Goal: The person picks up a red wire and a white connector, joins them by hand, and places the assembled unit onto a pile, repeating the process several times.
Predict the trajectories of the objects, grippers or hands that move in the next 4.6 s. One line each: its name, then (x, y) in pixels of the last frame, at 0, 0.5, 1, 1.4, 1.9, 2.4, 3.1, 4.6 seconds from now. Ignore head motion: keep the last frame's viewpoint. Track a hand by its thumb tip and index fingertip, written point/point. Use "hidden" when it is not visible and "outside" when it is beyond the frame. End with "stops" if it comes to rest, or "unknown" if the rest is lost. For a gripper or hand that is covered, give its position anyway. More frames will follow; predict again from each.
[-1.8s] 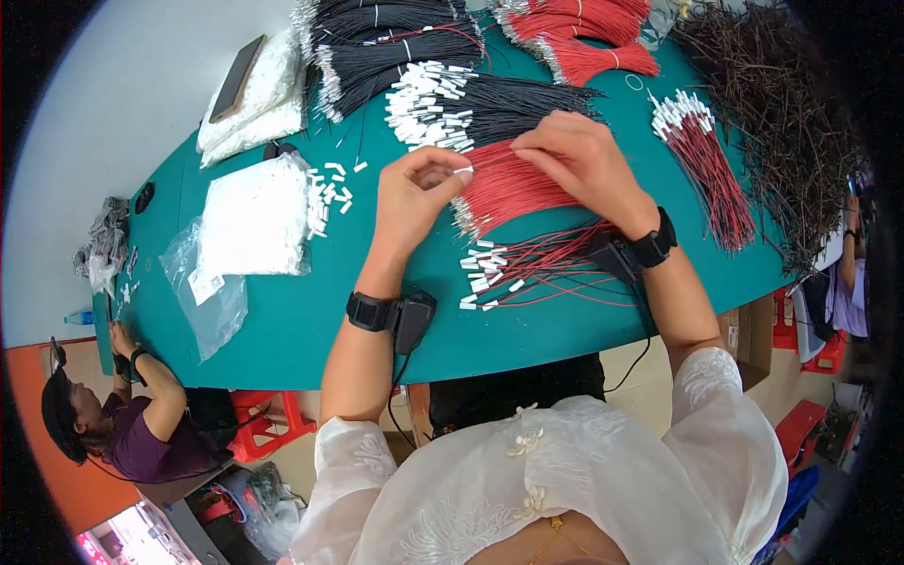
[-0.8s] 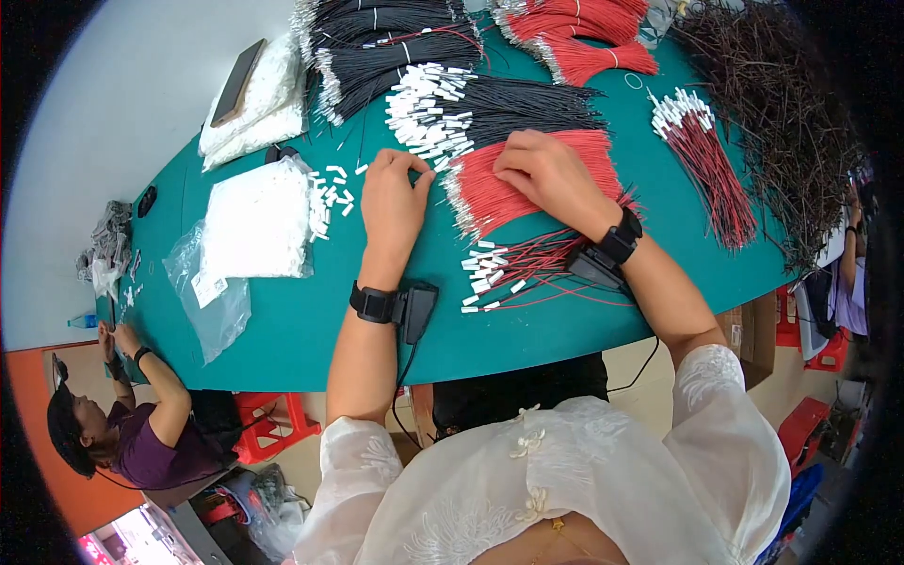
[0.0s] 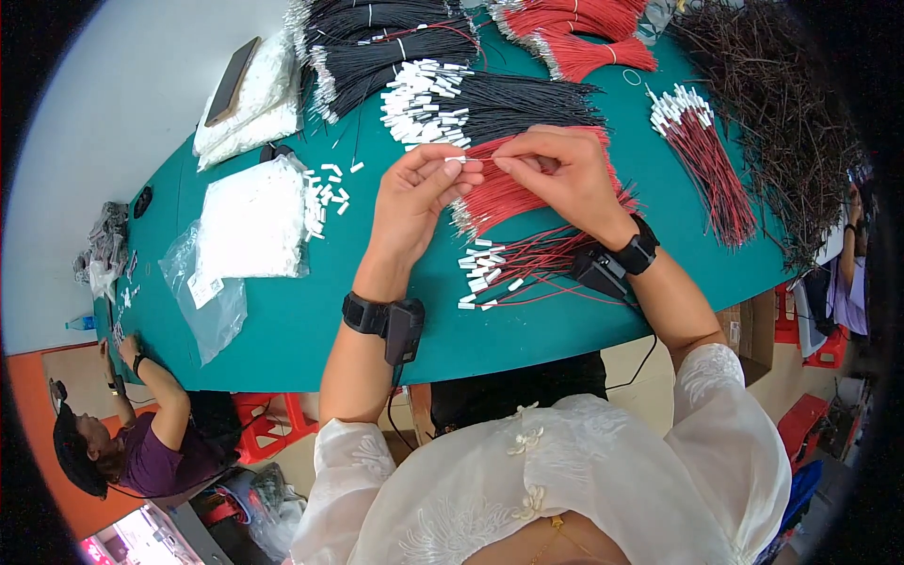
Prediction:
white connector on black wire: (455, 160) (458, 162) (461, 165) (466, 168) (469, 169) (472, 171) (445, 173) hidden
left hand: (453, 162)/(462, 148) (454, 165)/(460, 151) (458, 169)/(461, 155) (468, 173)/(468, 161) (470, 174)/(470, 162) (473, 175)/(474, 163) (427, 147)/(427, 140) (430, 148)/(442, 141)

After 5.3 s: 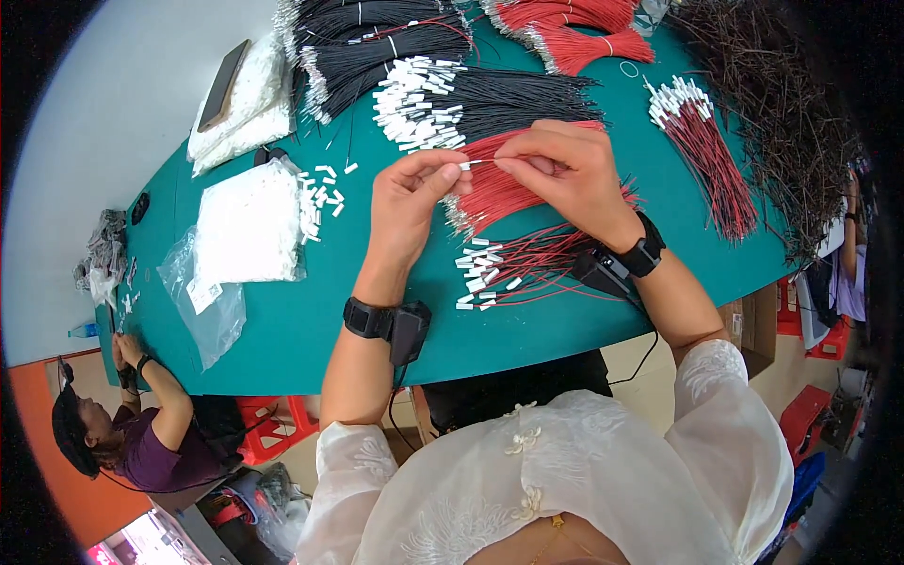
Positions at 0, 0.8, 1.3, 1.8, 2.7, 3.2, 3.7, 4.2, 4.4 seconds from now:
right hand: (507, 162)/(504, 153) (506, 161)/(509, 155) (505, 164)/(510, 158) (505, 166)/(509, 161) (502, 165)/(500, 153) (497, 172)/(495, 162) (507, 158)/(504, 147) (529, 216)/(526, 204) (507, 183)/(508, 171)

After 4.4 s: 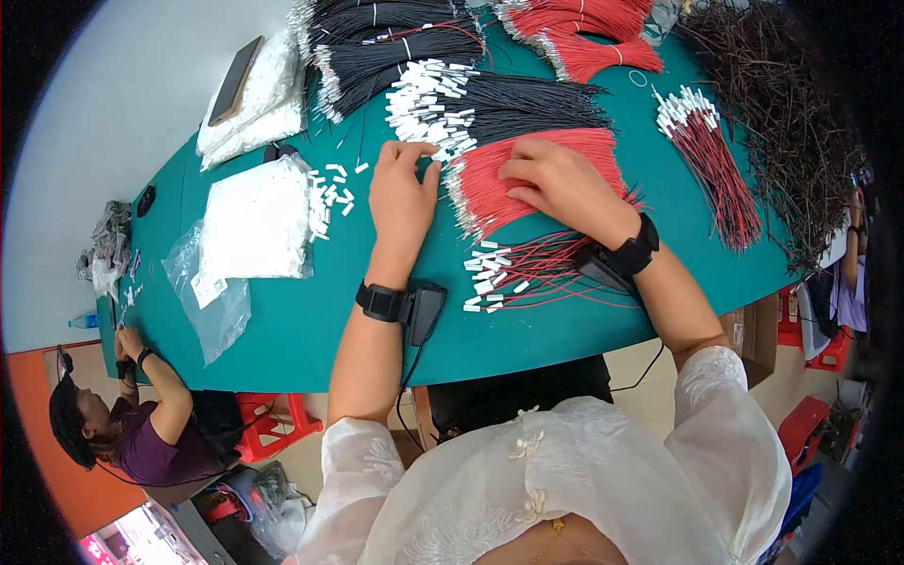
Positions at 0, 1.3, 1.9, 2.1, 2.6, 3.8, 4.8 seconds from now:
white connector on black wire: hidden (460, 163) (468, 169) (471, 171) (472, 170) (479, 172) (481, 174)
left hand: (434, 165)/(428, 151) (451, 163)/(457, 158) unknown
right hand: (515, 188)/(516, 177) (523, 162)/(513, 151) (521, 167)/(512, 157) (523, 167)/(515, 157) (522, 164)/(521, 160) (516, 167)/(518, 160) (505, 175)/(506, 166)

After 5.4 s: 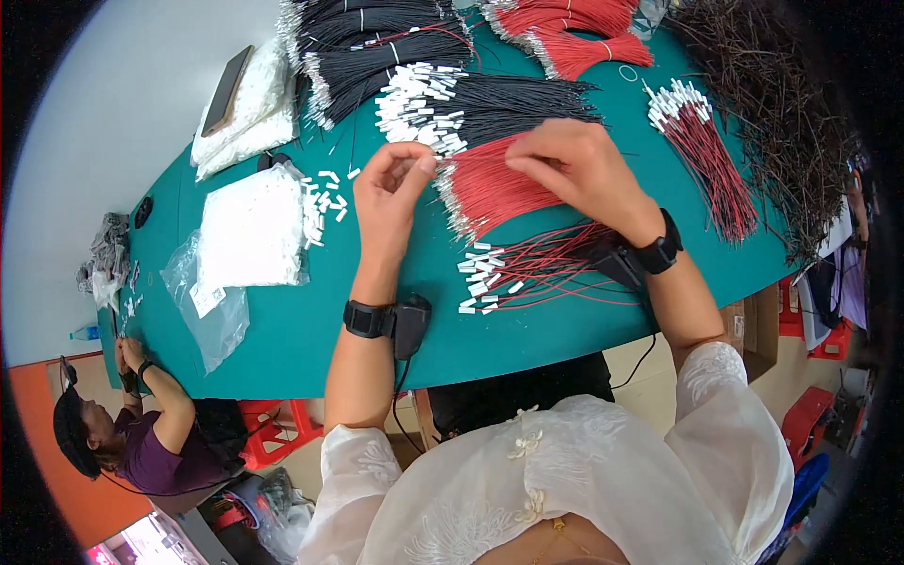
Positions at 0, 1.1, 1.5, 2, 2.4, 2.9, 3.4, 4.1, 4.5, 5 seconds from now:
white connector on black wire: hidden (444, 154) (456, 163) (466, 169) (467, 168) (466, 169) (476, 175) (465, 172) hidden hidden
left hand: (424, 155)/(424, 147) (436, 159)/(442, 148) (444, 165)/(451, 151) (460, 173)/(460, 158) (462, 173)/(461, 159) (460, 172)/(460, 161) (471, 179)/(470, 167) (463, 172)/(461, 164) (436, 162)/(434, 141) (439, 160)/(443, 139)
right hand: (522, 166)/(520, 155) (505, 166)/(504, 161) (510, 158)/(507, 147) (511, 160)/(508, 149) (510, 164)/(508, 153) (508, 166)/(508, 158) (502, 172)/(504, 164) (502, 171)/(499, 164) (526, 226)/(526, 216) (503, 202)/(503, 191)

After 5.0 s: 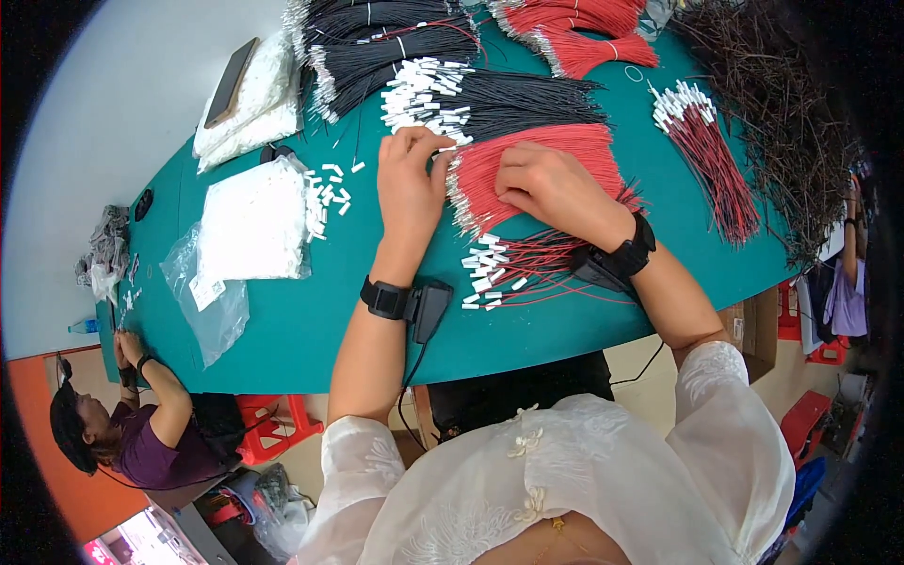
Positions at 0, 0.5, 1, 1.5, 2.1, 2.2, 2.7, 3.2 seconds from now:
red wire: hidden (490, 183) (497, 159) (500, 154) (500, 156) (500, 158) (500, 163) (495, 170)
white connector on black wire: hidden (440, 147) (458, 157) (463, 159) (467, 163) (467, 163) (471, 167) (483, 174)
left hand: (444, 155)/(449, 135) (434, 152)/(438, 140) (448, 160)/(456, 145) (456, 163)/(459, 144) (458, 166)/(463, 151) (459, 167)/(464, 151) (463, 168)/(467, 153) (480, 180)/(479, 163)
right hand: (508, 199)/(508, 187) (501, 186)/(502, 177) (514, 162)/(512, 153) (517, 158)/(515, 146) (520, 158)/(518, 150) (520, 159)/(517, 152) (515, 166)/(516, 156) (508, 172)/(510, 163)

